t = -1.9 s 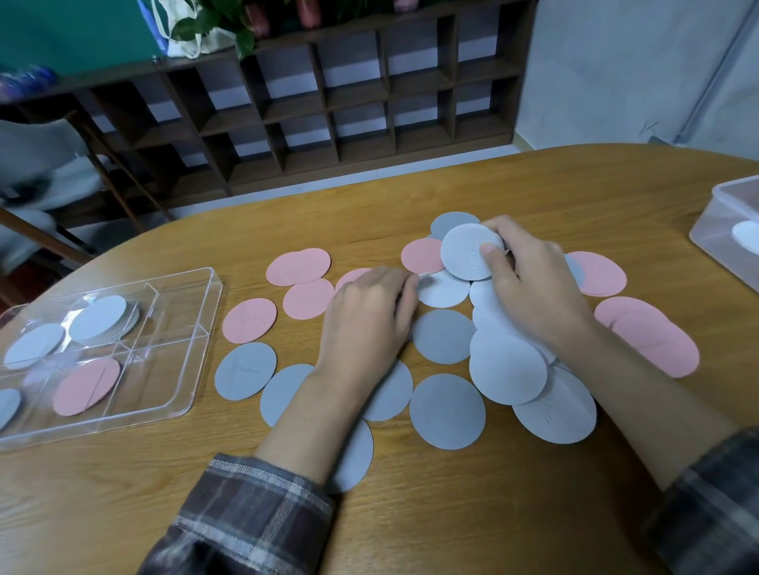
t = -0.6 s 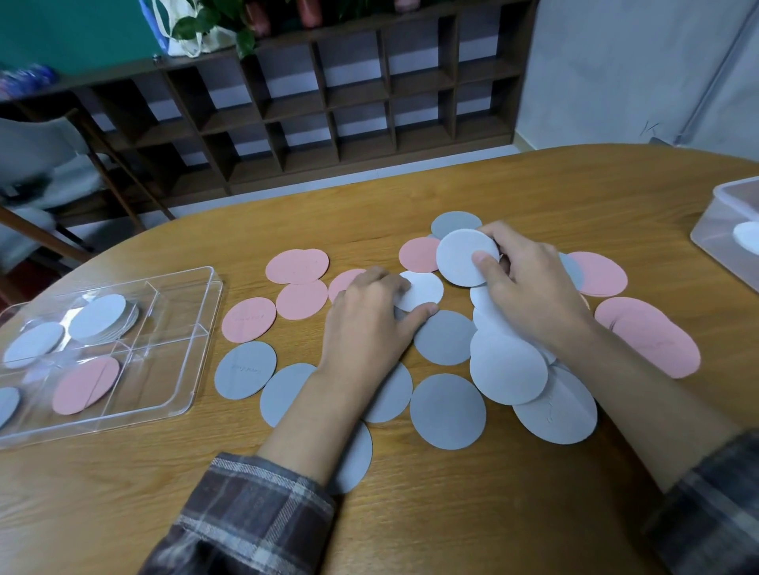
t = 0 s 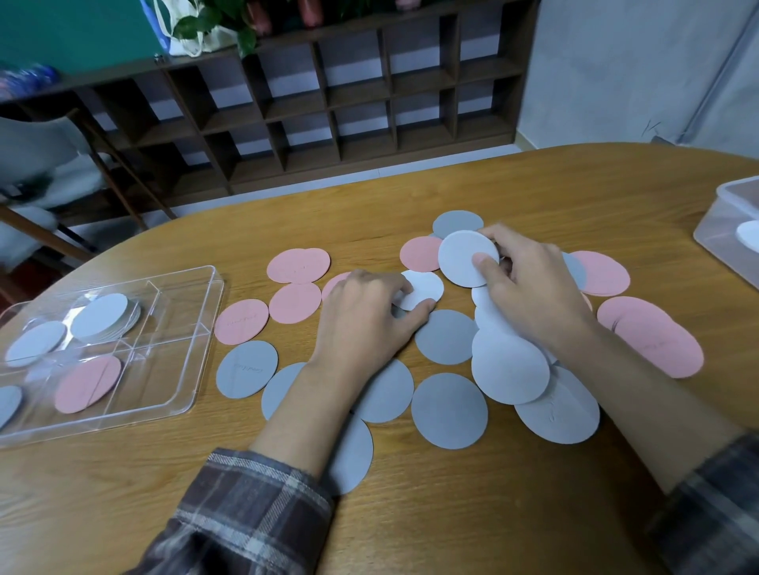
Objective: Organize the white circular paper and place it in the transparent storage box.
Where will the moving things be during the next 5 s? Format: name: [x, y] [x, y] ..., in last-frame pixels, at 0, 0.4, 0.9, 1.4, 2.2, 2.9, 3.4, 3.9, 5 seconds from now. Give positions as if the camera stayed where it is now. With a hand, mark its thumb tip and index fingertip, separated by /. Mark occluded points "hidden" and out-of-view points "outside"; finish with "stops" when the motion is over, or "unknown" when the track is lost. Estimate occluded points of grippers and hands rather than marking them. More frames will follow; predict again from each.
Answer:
stack of white paper circles: [468, 257] [461, 253] [442, 279] [465, 259] [502, 275] [510, 275] stops
white paper circle: [420, 289] [428, 284] [441, 286] hidden hidden hidden hidden hidden hidden
white paper circle: [510, 366] [510, 366] [510, 366] [511, 366] [489, 316] hidden hidden hidden hidden
white paper circle: hidden hidden hidden hidden [530, 344] [530, 344] [522, 342] [500, 304] hidden
white paper circle: [559, 405] [559, 405] [559, 405] [559, 405] [559, 405] [559, 405] [559, 405] [559, 405] [531, 379]
left hand: [428, 294]/[406, 294] [407, 267]/[406, 271] [416, 275]/[409, 272] [505, 383]/[489, 322] [469, 311]/[459, 307] [500, 328]/[476, 307] [518, 363]/[503, 332] [467, 307]/[469, 300] [511, 371]/[501, 341]
right hand: [484, 254]/[470, 245] [480, 249]/[458, 229] [449, 277]/[433, 266] [479, 251]/[470, 247] [527, 266]/[495, 256] [524, 272]/[506, 257] [526, 268]/[509, 256] [528, 263]/[499, 255] [525, 265]/[502, 236]

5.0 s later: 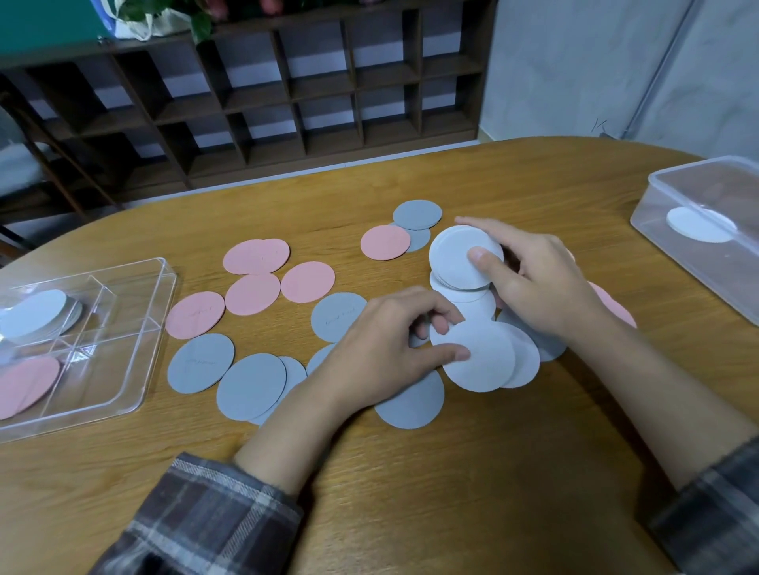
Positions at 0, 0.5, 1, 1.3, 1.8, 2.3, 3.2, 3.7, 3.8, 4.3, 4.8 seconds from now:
stack of white paper circles: [465, 257] [458, 258] [441, 277] [459, 257] [464, 255] [456, 256] [468, 250] [454, 255] [453, 259] [474, 245] [473, 256]
white paper circle: [478, 354] [448, 292] [440, 279] hidden hidden hidden hidden hidden hidden hidden hidden
white paper circle: [515, 356] [515, 356] [515, 356] [515, 356] [501, 353] [446, 287] hidden hidden hidden hidden hidden
white paper circle: [448, 332] [448, 332] [448, 332] [448, 332] [448, 332] [448, 332] [457, 333] [447, 291] [444, 279] hidden hidden
left hand: [465, 352]/[456, 324] [419, 284]/[415, 287] [417, 282]/[403, 290] [467, 323]/[448, 305] [484, 368]/[484, 318] [416, 283]/[410, 279] [466, 347]/[444, 301] [421, 286]/[417, 286] [416, 281]/[410, 281] [465, 325]/[447, 305] [469, 328]/[453, 303]
right hand: [477, 249]/[456, 222] [477, 249]/[448, 241] [448, 272]/[428, 248] [471, 254]/[451, 229] [478, 248]/[456, 226] [476, 247]/[445, 237] [480, 242]/[463, 224] [477, 248]/[444, 235] [475, 247]/[442, 241] [489, 237]/[472, 211] [484, 251]/[469, 226]

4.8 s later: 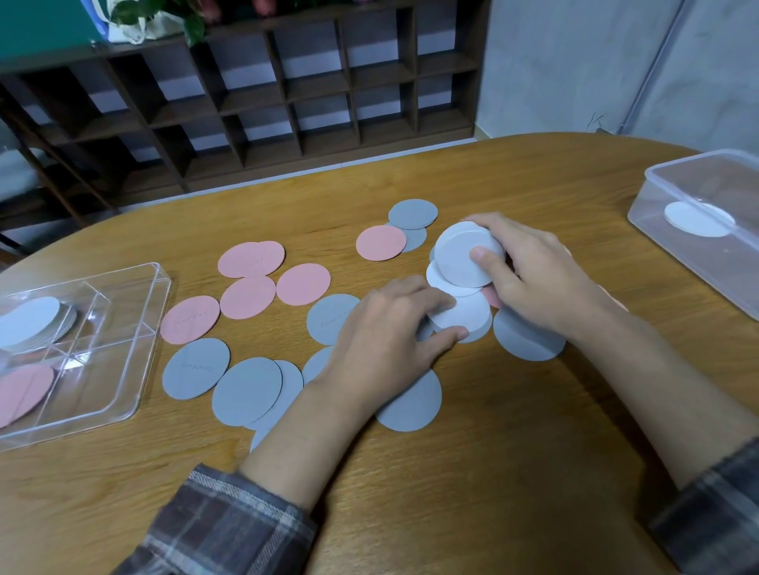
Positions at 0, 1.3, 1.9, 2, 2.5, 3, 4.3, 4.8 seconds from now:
stack of white paper circles: [468, 255] [433, 273] [471, 242] [482, 236] [477, 239] [475, 238] [439, 264] [445, 265]
white paper circle: [460, 311] [429, 278] hidden hidden hidden hidden hidden hidden
white paper circle: [451, 277] [451, 277] [451, 277] [450, 268] [435, 278] [430, 280] [437, 268] hidden
left hand: [466, 328]/[449, 303] [409, 281]/[396, 272] [435, 294]/[431, 271] [449, 301]/[440, 271] [448, 288]/[424, 269] [449, 279]/[421, 287] [413, 259]/[411, 226] [424, 266]/[431, 249]
right hand: [479, 249]/[464, 225] [446, 263]/[427, 233] [480, 244]/[472, 233] [491, 236]/[483, 222] [489, 240]/[480, 218] [486, 240]/[477, 217] [449, 261]/[438, 215] [460, 269]/[450, 248]

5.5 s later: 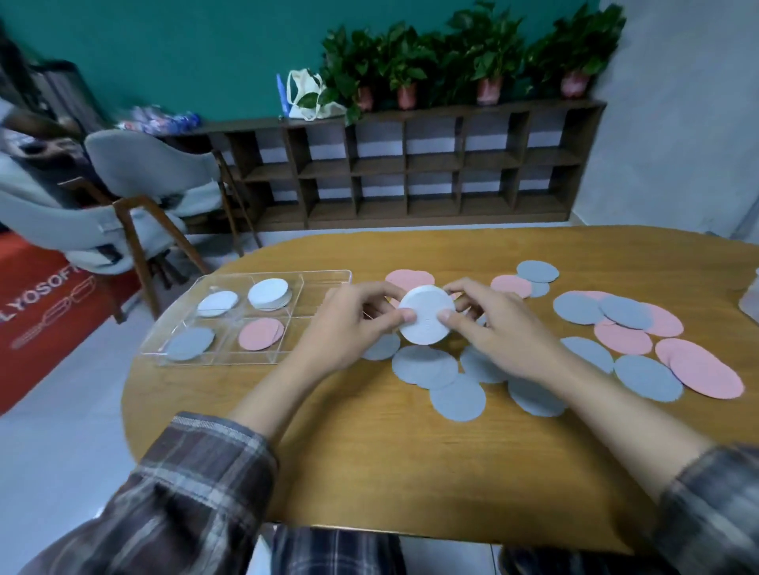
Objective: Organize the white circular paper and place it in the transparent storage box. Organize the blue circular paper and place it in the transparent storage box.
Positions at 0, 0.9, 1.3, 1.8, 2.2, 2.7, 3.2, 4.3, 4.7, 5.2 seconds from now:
stack of white paper circles: [426, 314] [212, 277] [207, 284] [213, 298] stops
blue paper circle: hidden hidden hidden hidden hidden hidden [488, 323] [482, 314] [485, 317] [452, 312]
left hand: [413, 314]/[409, 305] [191, 278]/[193, 275] [188, 278]/[190, 280] [194, 290]/[197, 292] [221, 274]/[225, 274] [378, 272]/[380, 269] [467, 325]/[465, 316] [462, 319]/[463, 314] [444, 377]/[444, 338] [439, 366]/[433, 344]
right hand: [441, 314]/[438, 298] [224, 270]/[233, 263] [214, 277]/[224, 270] [220, 288]/[234, 288] [259, 272]/[260, 261] [408, 273]/[405, 257] [501, 319]/[496, 298] [489, 308]/[483, 309] [494, 308]/[489, 311] [461, 308]/[451, 300]

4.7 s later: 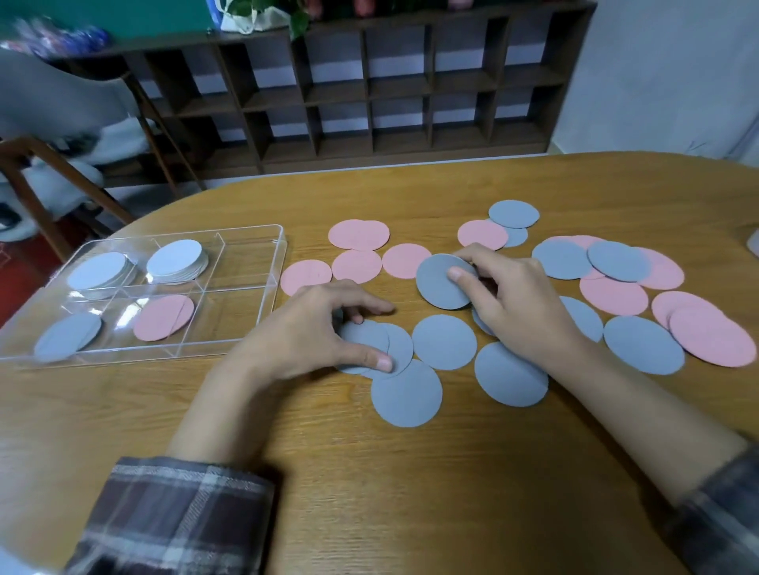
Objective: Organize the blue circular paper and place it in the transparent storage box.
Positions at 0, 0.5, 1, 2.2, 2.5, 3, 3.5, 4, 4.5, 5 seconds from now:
blue paper circle: [446, 281] [405, 278] [408, 287] hidden hidden hidden hidden hidden hidden hidden
stack of blue paper circles: hidden hidden hidden [414, 280] [418, 279] [412, 281] [416, 277] [448, 265] [435, 264] [420, 278]
blue paper circle: [361, 347] [352, 340] [395, 317] hidden hidden hidden hidden hidden hidden hidden
blue paper circle: hidden hidden hidden [327, 308] [328, 305] [376, 298] [412, 276] hidden hidden hidden
blue paper circle: [394, 351] [394, 351] [394, 351] [394, 351] [394, 351] [394, 351] [394, 351] [412, 307] [418, 285] [415, 281]
left hand: [393, 365]/[396, 310] [388, 349]/[381, 319] [385, 296]/[370, 301] [338, 309]/[345, 294] [336, 298]/[354, 277] [359, 268]/[374, 253] [384, 249]/[395, 241] [425, 304]/[414, 286] [406, 280]/[407, 287] [395, 272]/[395, 262]
right hand: [458, 268]/[452, 271] [416, 270]/[403, 260] [431, 271]/[406, 279] [430, 274]/[419, 274] [433, 272]/[422, 273] [430, 272]/[405, 262] [439, 254]/[409, 253] [460, 257]/[448, 251] [455, 259]/[433, 254] [430, 269]/[412, 266]

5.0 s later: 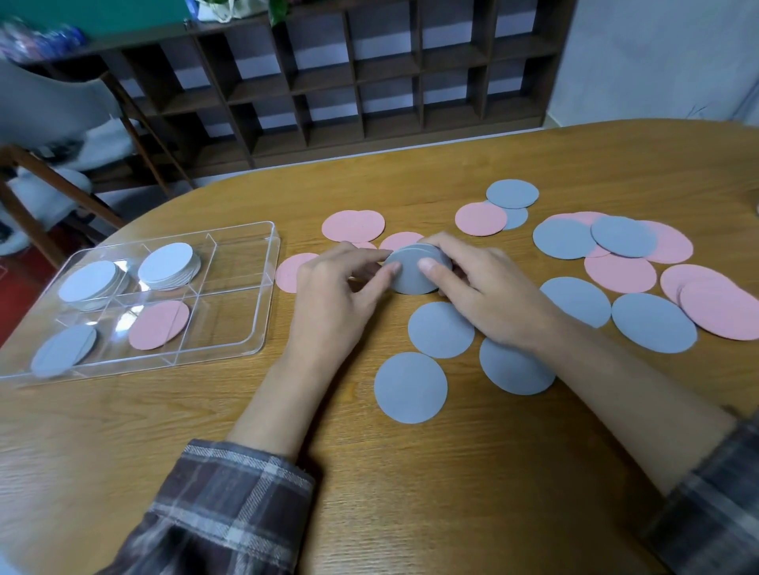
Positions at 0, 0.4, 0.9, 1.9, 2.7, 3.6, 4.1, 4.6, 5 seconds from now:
stack of blue paper circles: [417, 268] [432, 256] [434, 260] [433, 259] [423, 265] [456, 257] [553, 235] [508, 260] [519, 255]
blue paper circle: [441, 330] [441, 330] [421, 314] hidden hidden hidden hidden hidden hidden
blue paper circle: [410, 387] [410, 387] [410, 387] [410, 387] [415, 287] hidden hidden hidden hidden
blue paper circle: [494, 305] [494, 305] [494, 305] [494, 305] [494, 305] [494, 305] [504, 298] [504, 266] hidden
left hand: [391, 263]/[391, 252] [426, 288]/[404, 264] [420, 308]/[412, 286] [420, 375]/[416, 336] [396, 281]/[384, 263] [425, 281]/[406, 260] [528, 311]/[503, 275] [489, 261]/[472, 259] [532, 323]/[508, 308]
right hand: [428, 258]/[408, 256] [445, 250]/[438, 246] [449, 251]/[429, 235] [451, 255]/[430, 242] [445, 260]/[413, 248] [468, 255]/[455, 241] [563, 233]/[551, 215] [536, 245]/[506, 228] [534, 258]/[517, 237]

